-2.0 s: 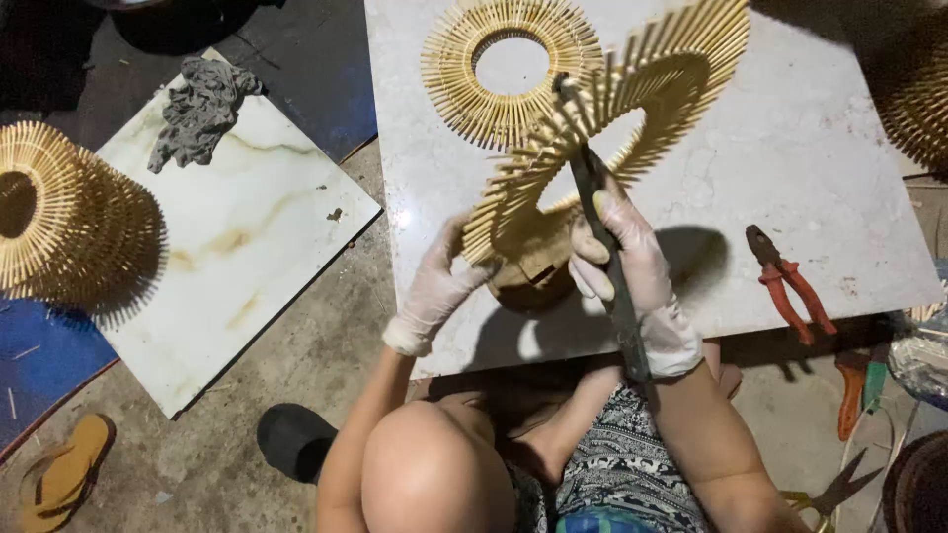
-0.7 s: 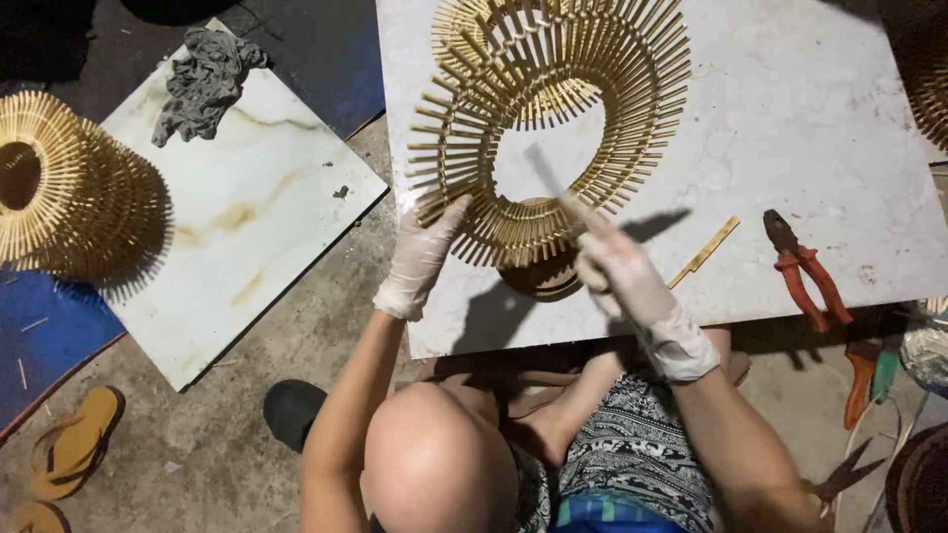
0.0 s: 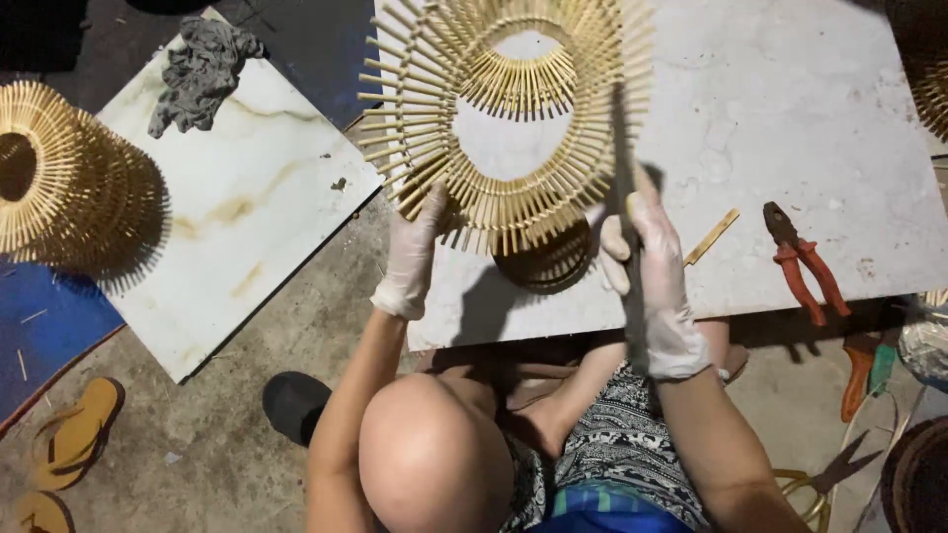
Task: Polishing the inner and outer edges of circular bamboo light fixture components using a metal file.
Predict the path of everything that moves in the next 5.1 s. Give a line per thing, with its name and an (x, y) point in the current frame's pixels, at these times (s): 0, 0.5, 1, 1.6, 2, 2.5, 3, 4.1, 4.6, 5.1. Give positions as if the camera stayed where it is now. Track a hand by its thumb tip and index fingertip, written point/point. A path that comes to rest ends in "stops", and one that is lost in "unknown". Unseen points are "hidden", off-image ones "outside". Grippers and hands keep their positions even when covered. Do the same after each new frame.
bamboo spoked ring: (511, 107) (536, 126) (553, 126) (529, 121) (523, 126) (535, 128) (558, 150) (530, 131) (541, 140) (559, 125)
flat metal file: (628, 230) (552, 249) (551, 262) (599, 226) (606, 237) (574, 244) (558, 272) (601, 234) (574, 249) (570, 262)
left hand: (447, 194)/(452, 179) (459, 204)/(459, 186) (463, 201)/(469, 186) (441, 199)/(449, 181) (439, 197)/(450, 184) (446, 198)/(456, 187) (455, 191)/(468, 184) (440, 196)/(449, 186) (449, 196)/(461, 185) (477, 231)/(473, 195)
right hand: (622, 204)/(610, 166) (541, 237)/(520, 206) (541, 235)/(521, 208) (581, 213)/(560, 177) (592, 204)/(571, 175) (547, 243)/(526, 208) (547, 259)/(532, 226) (571, 223)/(561, 188) (549, 238)/(526, 210) (563, 219)/(531, 194)

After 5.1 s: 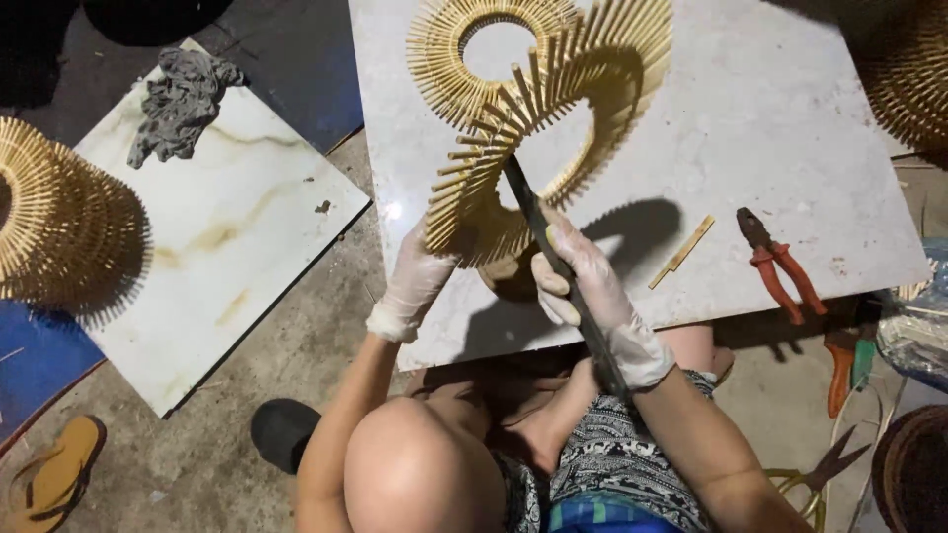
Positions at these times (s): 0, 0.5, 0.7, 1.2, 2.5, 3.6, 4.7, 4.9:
bamboo spoked ring: (548, 133) (528, 131) (522, 127) (520, 138) (524, 111) (523, 127) (527, 133) (526, 137)
flat metal file: (563, 269) (543, 264) (581, 256) (594, 235) (562, 268) (591, 260) (588, 250) (583, 247)
left hand: (470, 240)/(465, 203) (441, 209)/(437, 190) (441, 208)/(443, 190) (435, 207)/(441, 195) (432, 197)/(439, 179) (431, 199)/(443, 188) stops
right hand: (555, 227)/(523, 202) (537, 259)/(522, 224) (607, 201)/(587, 166) (580, 233)/(564, 199) (600, 205)/(577, 210) (592, 217)/(584, 179) (602, 209)/(583, 177) (566, 227)/(549, 203)

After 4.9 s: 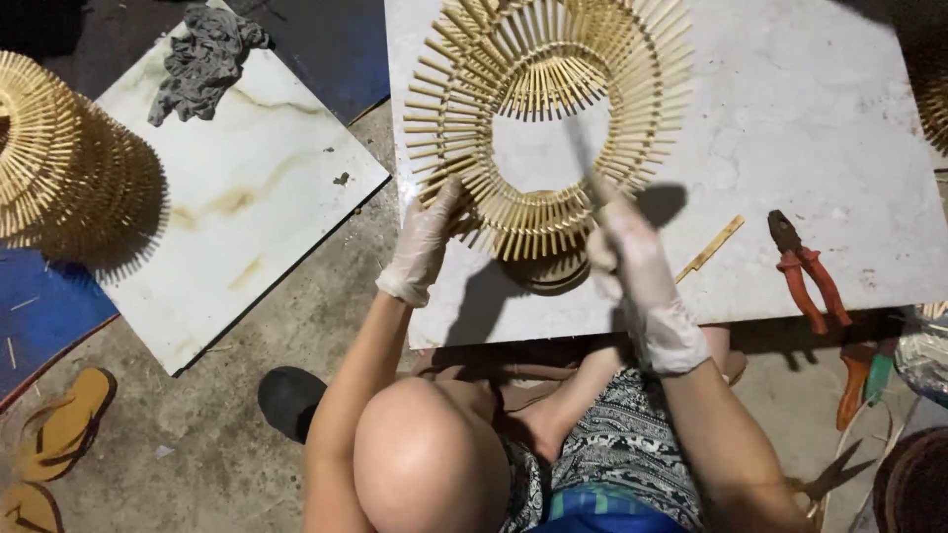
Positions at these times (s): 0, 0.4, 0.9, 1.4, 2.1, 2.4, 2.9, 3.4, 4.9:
bamboo spoked ring: (550, 118) (552, 110) (538, 110) (450, 119) (517, 257) (521, 256) (515, 274) (526, 278) (518, 284)
flat metal file: (610, 237) (550, 242) (602, 210) (585, 302) (757, 242) (753, 241) (733, 257) stops
left hand: (451, 176)/(466, 167) (449, 173)/(462, 172) (442, 174)/(453, 162) (391, 200)/(385, 176) (476, 354)/(491, 310) (524, 308)/(522, 238) (562, 315)/(567, 244) (573, 293)/(562, 235) (481, 314)/(458, 274)
right hand: (588, 215)/(569, 189) (579, 206)/(575, 226) (599, 186)/(586, 151) (554, 303)/(549, 267) (748, 231)/(779, 211) (742, 243)/(779, 219) (557, 365)/(546, 398) (600, 349)/(597, 378) (503, 238)/(535, 234)

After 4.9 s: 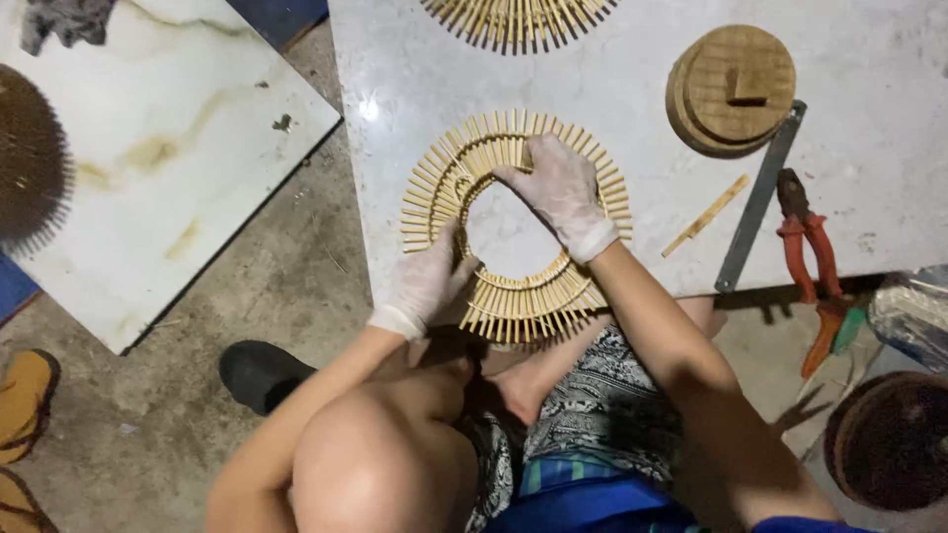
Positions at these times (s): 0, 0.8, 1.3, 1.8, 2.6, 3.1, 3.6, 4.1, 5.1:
bamboo spoked ring: (515, 227) (503, 224) (517, 225) (519, 231) (542, 211) (529, 244) (529, 251) (523, 240) (474, 184)
round wooden block: (730, 90) (730, 90) (730, 90) (730, 90) (730, 90) (730, 90) (730, 90) (730, 90) (513, 207)
left hand: (474, 261)/(447, 216) (547, 224)/(530, 152) (468, 252)/(446, 210) (470, 256)/(455, 206) (472, 229)/(466, 181) (480, 253)/(462, 201) (480, 247)/(482, 202) (473, 238)/(473, 191) (391, 195)/(369, 138)
right hand: (498, 173)/(536, 167) (622, 287)/(609, 295) (564, 181)/(563, 163) (545, 178)/(564, 182) (596, 219)/(617, 198) (563, 194)/(560, 182) (529, 194)/(557, 191) (654, 122)/(673, 96) (638, 161)/(606, 152)

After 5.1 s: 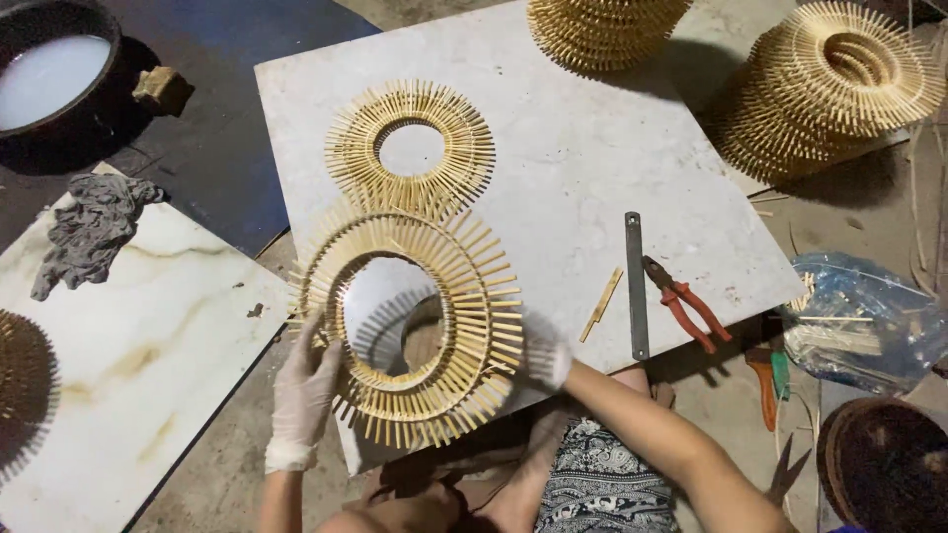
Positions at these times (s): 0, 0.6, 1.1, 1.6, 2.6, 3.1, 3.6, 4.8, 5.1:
bamboo spoked ring: (403, 323) (444, 342) (444, 337) (442, 339) (439, 343) (423, 341) (418, 349) stops
flat metal file: (637, 284) (637, 284) (637, 284) (637, 284) (620, 290) (637, 296) (555, 384) (550, 375) (559, 375)
round wooden block: (441, 338) (444, 340) (444, 340) (444, 341) (440, 344) (426, 343) (420, 350) (419, 358) (416, 349)
left hand: (339, 343)/(319, 307) (400, 358)/(389, 326) (398, 351)/(387, 321) (465, 362)/(433, 316) (459, 357)/(419, 324) (433, 357)/(418, 313) (442, 350)/(418, 303) (437, 372)/(419, 318) (438, 362)/(393, 314)
right hand: (517, 281)/(499, 283) (523, 319)/(535, 293) (521, 319)/(531, 296) (520, 320)/(530, 296) (612, 317)/(631, 292) (645, 323)/(654, 296) (532, 370)/(534, 336) (531, 352)/(530, 323) (538, 367)/(535, 331)

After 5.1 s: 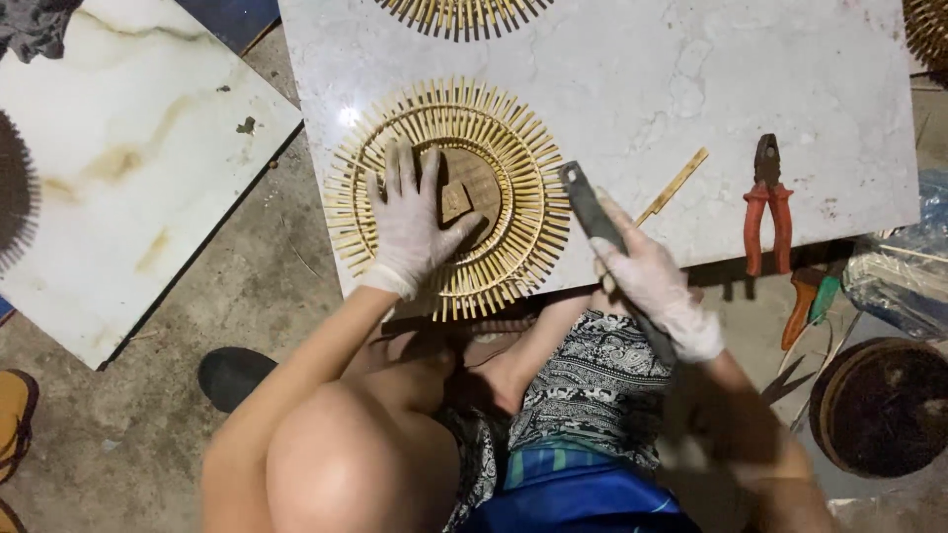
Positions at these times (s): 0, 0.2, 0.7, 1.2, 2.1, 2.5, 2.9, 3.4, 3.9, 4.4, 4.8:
flat metal file: (619, 262) (606, 248) (637, 224) (593, 257) (605, 273) (598, 263) (623, 248) (611, 264) (614, 256) (624, 239) (621, 277)
left hand: (476, 219)/(427, 149) (476, 218)/(449, 140) (473, 207)/(422, 136) (464, 220)/(435, 142) (474, 200)/(423, 133) (471, 222)/(448, 144) (480, 221)/(445, 134) (487, 225)/(464, 143) (485, 222)/(461, 141) (484, 221)/(446, 142) (487, 216)/(463, 142)
right hand: (597, 249)/(602, 202) (594, 239)/(584, 198) (624, 220)/(616, 166) (572, 228)/(576, 190) (589, 239)/(591, 199) (573, 229)/(570, 190) (598, 235)/(596, 207) (585, 261)/(578, 237) (596, 257)/(593, 244) (591, 200)/(571, 220) (602, 245)/(610, 203)

